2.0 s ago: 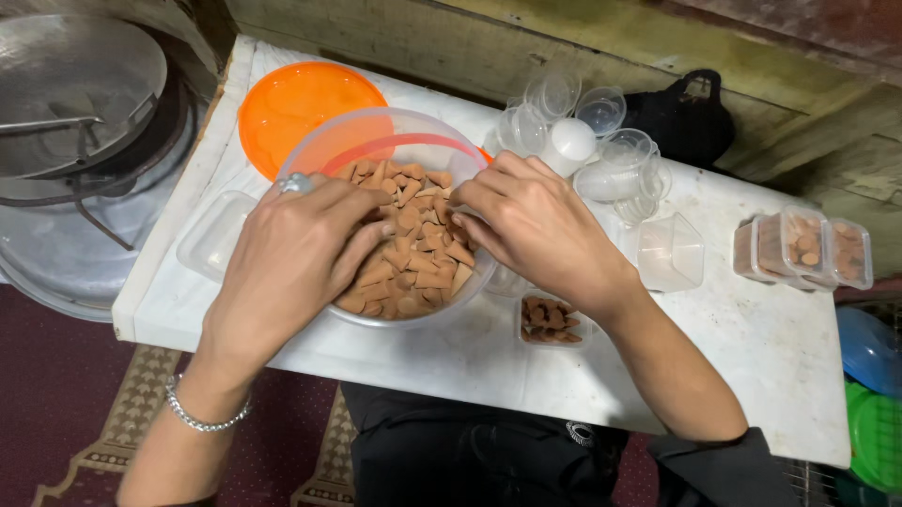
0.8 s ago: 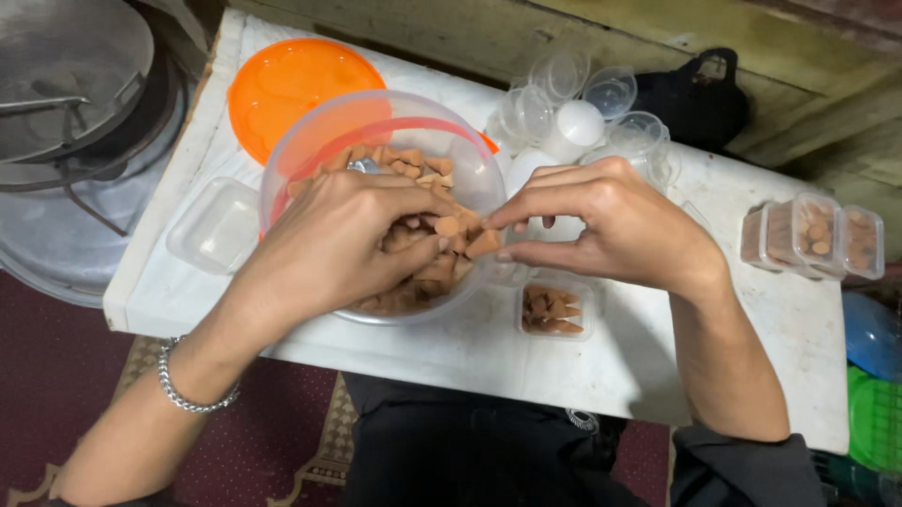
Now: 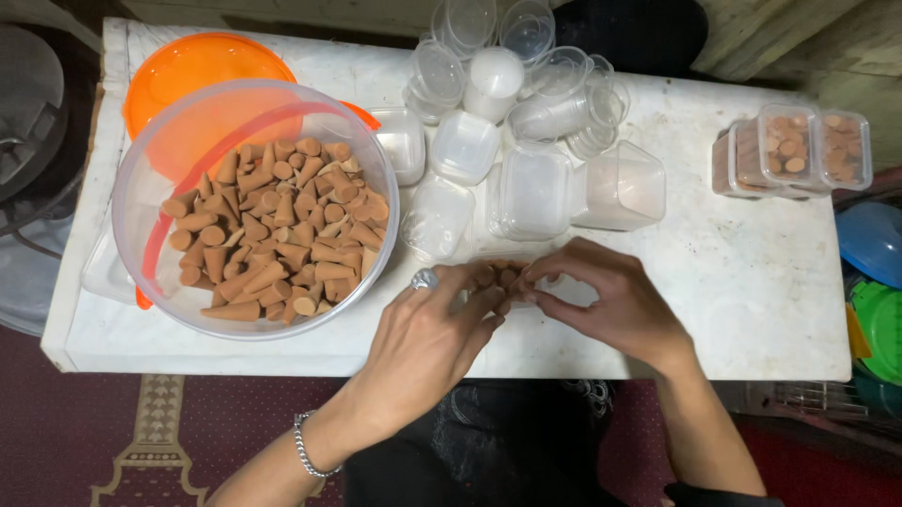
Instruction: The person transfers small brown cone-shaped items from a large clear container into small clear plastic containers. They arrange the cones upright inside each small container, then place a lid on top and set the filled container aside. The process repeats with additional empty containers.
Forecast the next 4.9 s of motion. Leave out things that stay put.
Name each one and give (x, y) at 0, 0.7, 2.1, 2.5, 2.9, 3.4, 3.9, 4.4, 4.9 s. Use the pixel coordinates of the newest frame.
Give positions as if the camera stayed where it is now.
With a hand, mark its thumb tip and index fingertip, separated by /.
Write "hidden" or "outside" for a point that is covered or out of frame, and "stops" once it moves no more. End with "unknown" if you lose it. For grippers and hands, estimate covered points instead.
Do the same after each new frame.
left hand: (499, 313)/(501, 294) (481, 303)/(487, 285) (495, 320)/(487, 299) (496, 321)/(490, 300) (488, 317)/(489, 300) (492, 313)/(485, 262) (492, 316)/(487, 266) (478, 337)/(480, 306) (289, 318)/(286, 317)
right hand: (527, 296)/(521, 281) (514, 298)/(512, 294) (511, 291)/(498, 282) (530, 287)/(523, 285) (526, 291)/(516, 289) (523, 300)/(523, 303) (525, 297)/(520, 295) (543, 260)/(536, 255) (417, 240)/(410, 227)

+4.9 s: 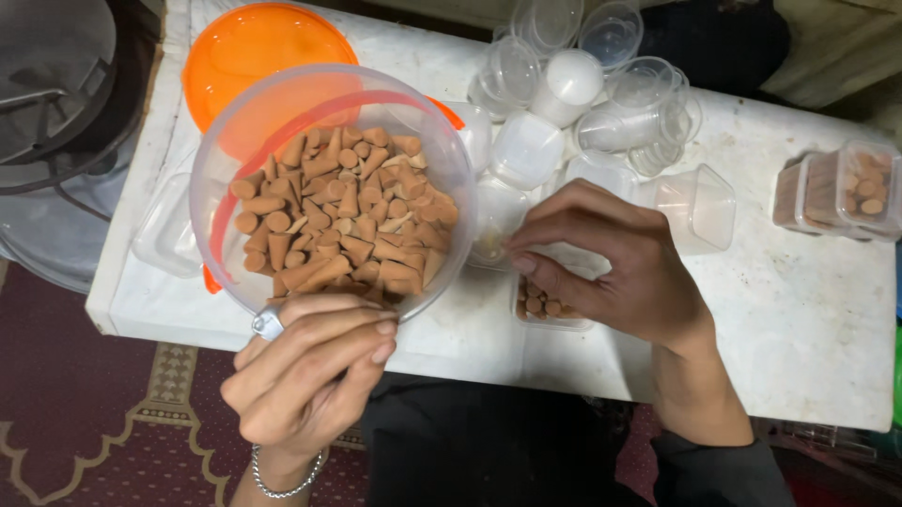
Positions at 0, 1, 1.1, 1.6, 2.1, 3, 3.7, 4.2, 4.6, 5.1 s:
brown cone: hidden hidden hidden (373, 154) (408, 171) (573, 278) (588, 294) hidden hidden hidden
brown cone: hidden hidden hidden hidden hidden (449, 205) (623, 292) (609, 291) (601, 287) (580, 276)
left hand: (389, 334)/(383, 331) (285, 162)/(280, 142) (274, 149)/(272, 146) (289, 170)/(304, 181) (302, 169)/(315, 164) (441, 222)/(410, 197) (612, 302)/(606, 301) (597, 298)/(600, 303) (593, 291)/(592, 298) (583, 295)/(580, 302)
right hand: (515, 261)/(509, 247) (417, 161)/(381, 165) (410, 158)/(376, 164) (393, 173)/(391, 162) (403, 184)/(406, 163) (587, 272)/(596, 256) (591, 301)/(592, 296) (580, 295)/(580, 295) (580, 289)/(581, 293) (609, 283)/(596, 274)

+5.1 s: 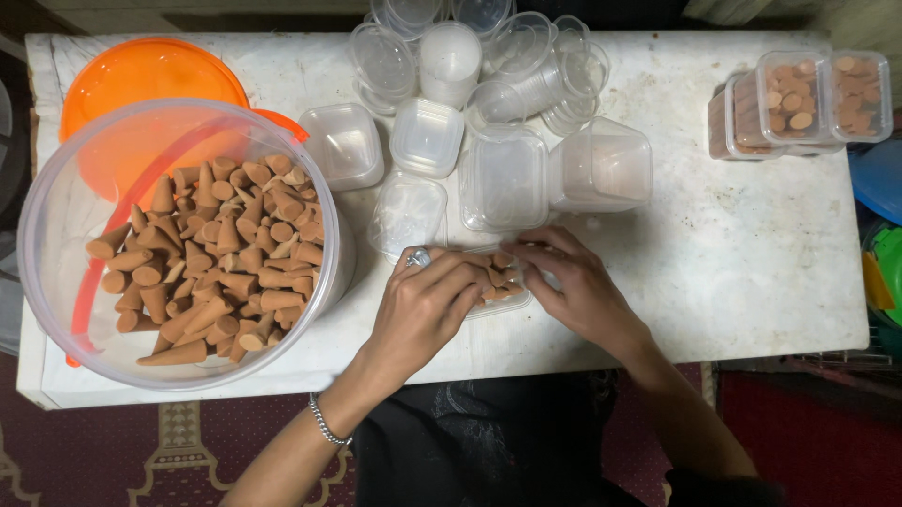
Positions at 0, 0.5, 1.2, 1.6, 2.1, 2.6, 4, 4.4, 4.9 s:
brown cone: hidden hidden hidden hidden hidden hidden hidden (232, 230) (244, 244)
left hand: (485, 281)/(483, 289) (511, 282)/(508, 286) (506, 294)/(496, 277) (504, 293)/(500, 273) (494, 303)/(498, 278) (244, 385)/(239, 389) (212, 182)/(219, 179) (189, 187)/(182, 191) (161, 269)/(194, 259)
right hand: (521, 260)/(507, 254) (536, 267)/(523, 267) (525, 281)/(513, 279) (529, 285)/(517, 287) (533, 281)/(519, 277) (466, 249)/(444, 251) (326, 196)/(293, 182) (250, 227)/(229, 215) (250, 234)/(243, 223)

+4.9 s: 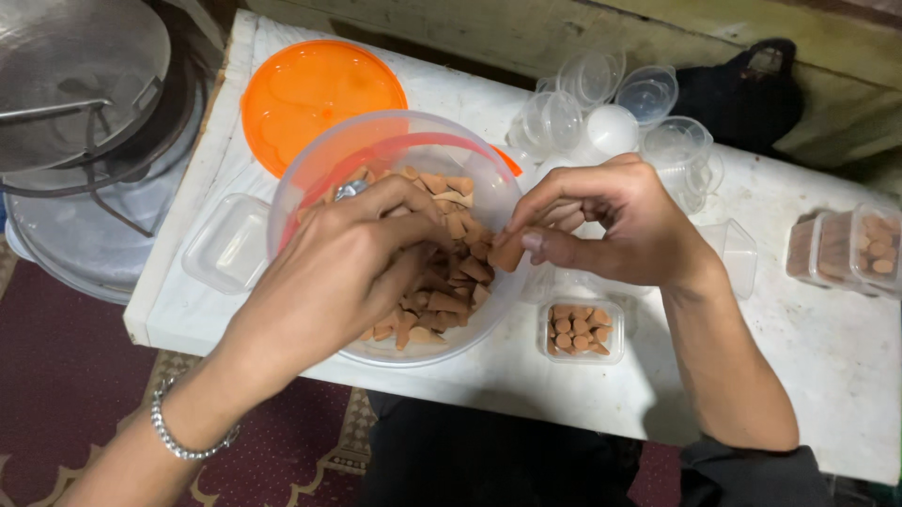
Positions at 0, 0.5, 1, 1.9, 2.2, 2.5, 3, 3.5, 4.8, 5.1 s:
brown cone: (507, 251) (644, 308) (666, 346) (636, 347) (628, 348) (616, 350) (613, 349) hidden hidden hidden
left hand: (416, 251)/(441, 250) (585, 343)/(585, 340) (640, 354)/(669, 316) (619, 372)/(609, 338) (612, 369)/(608, 344) (597, 362)/(598, 346) (613, 377)/(601, 345) (632, 356)/(617, 324) (615, 343)/(608, 314) (615, 343)/(609, 313)
right hand: (518, 244)/(510, 233) (636, 282)/(623, 260) (640, 360)/(638, 348) (643, 360)/(645, 350) (626, 358)/(631, 354) (618, 358)/(619, 354) (622, 358)/(615, 356) (648, 343)/(628, 332) (632, 337)/(626, 324) (625, 333)/(625, 326)

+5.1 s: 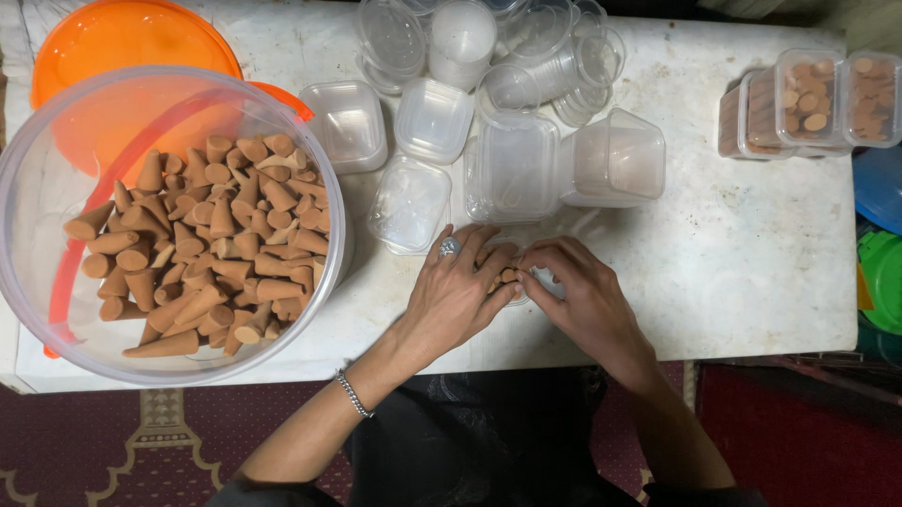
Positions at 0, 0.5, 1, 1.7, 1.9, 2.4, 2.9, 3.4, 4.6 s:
left hand: (519, 284)/(511, 252) (515, 269)/(508, 252) (508, 274)/(508, 256) (526, 326)/(516, 299) (513, 321)/(512, 296) (509, 318)/(508, 299) (508, 317)/(507, 300) (507, 318)/(505, 301) (303, 413)/(306, 406)
right hand: (523, 273)/(519, 265) (519, 269)/(514, 268) (525, 265)/(515, 262) (538, 285)/(525, 289) (535, 292)/(518, 295) (532, 310)/(515, 300) (535, 303)/(516, 292) (533, 309)/(517, 302) (486, 238)/(455, 225)

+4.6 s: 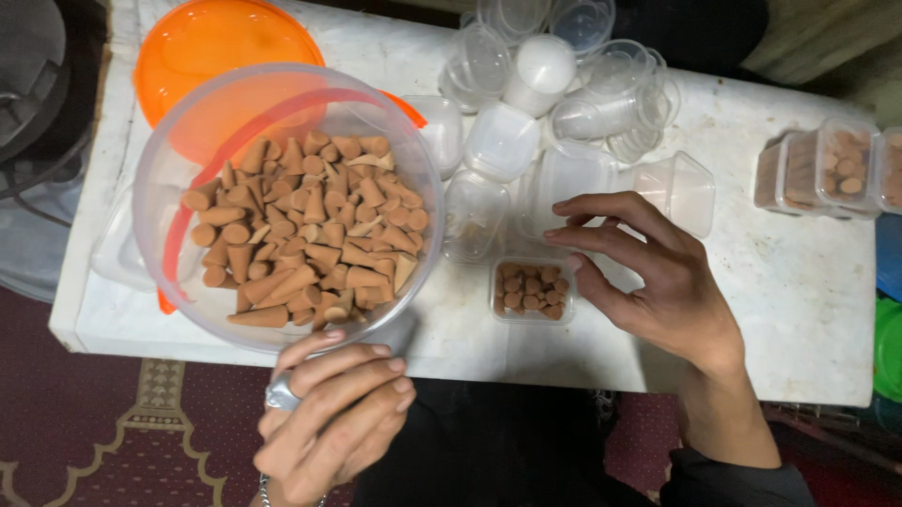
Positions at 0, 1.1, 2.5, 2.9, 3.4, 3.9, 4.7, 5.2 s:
brown cone: hidden hidden (376, 222) (486, 250) (600, 294) (593, 299) (583, 301) (579, 299)
left hand: (411, 388)/(412, 383) (133, 198)/(166, 185) (237, 217)/(215, 236) (351, 294)/(361, 274) (569, 407)/(575, 389) (553, 329)/(547, 323) (563, 309)/(552, 310) (562, 311)/(556, 302)
right hand: (574, 251)/(552, 236) (303, 209)/(295, 196) (389, 233)/(368, 208) (494, 261)/(493, 225) (602, 308)/(605, 277) (595, 307)/(596, 291) stops

